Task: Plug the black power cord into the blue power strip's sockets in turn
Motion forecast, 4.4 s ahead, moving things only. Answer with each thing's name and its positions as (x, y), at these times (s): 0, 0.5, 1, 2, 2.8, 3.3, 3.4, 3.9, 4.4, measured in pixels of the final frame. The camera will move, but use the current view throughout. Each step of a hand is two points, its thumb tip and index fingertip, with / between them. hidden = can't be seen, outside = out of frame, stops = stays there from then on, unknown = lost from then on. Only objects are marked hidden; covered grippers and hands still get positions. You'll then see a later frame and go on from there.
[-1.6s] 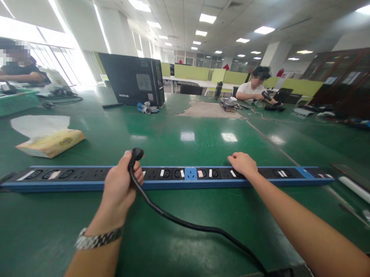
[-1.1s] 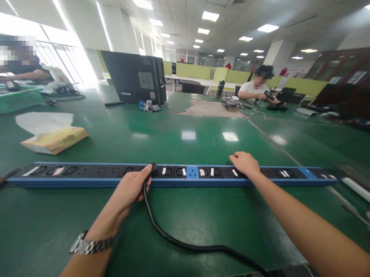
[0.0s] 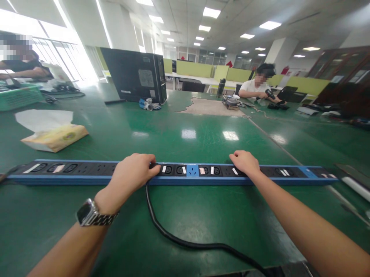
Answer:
black power cord with plug: (152, 167) (181, 159) (195, 169) (194, 170) (193, 171) (193, 170) (193, 170) (192, 169) (193, 163)
left hand: (159, 166)/(154, 168) (186, 156)/(183, 158) (197, 165)/(192, 166) (184, 159)/(179, 166) stops
right hand: (232, 156)/(233, 161) (232, 155)/(233, 161) (232, 156)/(233, 162) (186, 171)/(190, 166) (191, 172)/(191, 163) (191, 168)/(190, 163) (191, 168)/(190, 163) (190, 170)/(190, 163) (191, 168)/(191, 155)

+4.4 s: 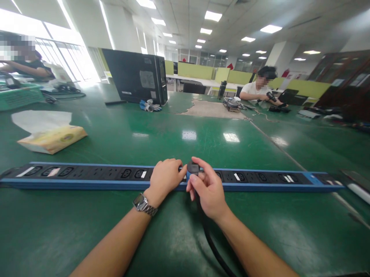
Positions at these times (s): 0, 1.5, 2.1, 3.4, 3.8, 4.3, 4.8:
black power cord with plug: (194, 168) (233, 175) (232, 175) (228, 177) (232, 175) stops
left hand: (185, 165)/(180, 170) (186, 165)/(180, 170) (186, 165)/(180, 170) (186, 165)/(180, 171) (189, 166)/(183, 170) (235, 188)/(221, 173) (236, 188)/(221, 173)
right hand: (192, 175)/(191, 159) (232, 168)/(229, 168) (231, 167)/(231, 170) (209, 157)/(219, 173) (228, 166)/(233, 166) (225, 173)/(228, 172) (226, 175)/(229, 174)

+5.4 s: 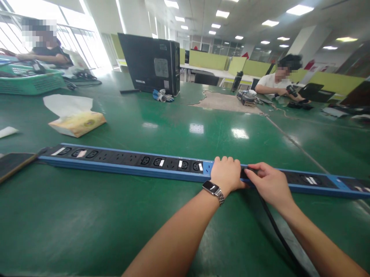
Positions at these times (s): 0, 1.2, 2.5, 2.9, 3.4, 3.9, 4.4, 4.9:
black power cord with plug: (247, 172) (363, 139) (291, 173) (290, 174) (292, 175) (298, 176) (298, 177) (309, 164)
right hand: (246, 169)/(247, 168) (369, 123)/(365, 146) (270, 158)/(277, 169) (273, 157)/(280, 169) (270, 156)/(280, 168) (286, 160)/(290, 164) (290, 171)/(292, 177) unknown

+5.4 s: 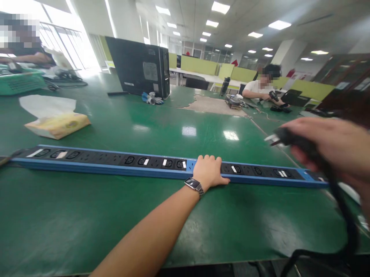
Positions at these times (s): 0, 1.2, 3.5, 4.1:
black power cord with plug: (286, 137) (226, 169) (230, 168) (230, 168)
left hand: (230, 182)/(218, 166) (231, 181)/(219, 167) (230, 181)/(215, 167) (232, 179)/(224, 161)
right hand: (275, 138)/(268, 146) (224, 162)/(232, 166) unknown

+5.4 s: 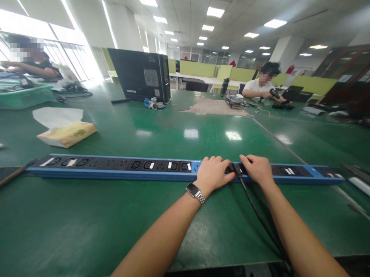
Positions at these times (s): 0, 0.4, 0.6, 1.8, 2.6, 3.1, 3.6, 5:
black power cord with plug: (235, 168) (235, 168) (235, 168) (235, 168) (235, 168) (236, 167) (242, 162) (192, 160)
left hand: (235, 174)/(229, 166) (235, 174)/(232, 165) (235, 174)/(231, 165) (235, 175)/(230, 166) (235, 174)/(228, 168) (236, 174)/(237, 160) (239, 169)/(239, 157) (199, 161)/(197, 154)

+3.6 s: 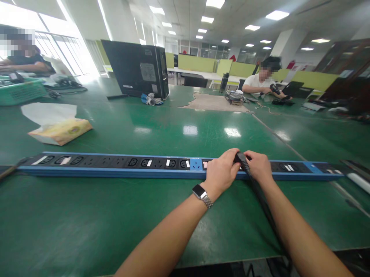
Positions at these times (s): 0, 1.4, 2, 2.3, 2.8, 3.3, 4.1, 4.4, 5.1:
black power cord with plug: (241, 158) (190, 156) (196, 160) (198, 163) (198, 166) (197, 165) (154, 159) (156, 163) (156, 164)
left hand: (238, 165)/(238, 154) (197, 158)/(195, 151) (201, 162)/(196, 156) (204, 165)/(199, 158) (201, 171)/(202, 157) (195, 167)/(203, 158) (158, 164)/(157, 154) (158, 167)/(159, 158) (159, 171)/(161, 158)

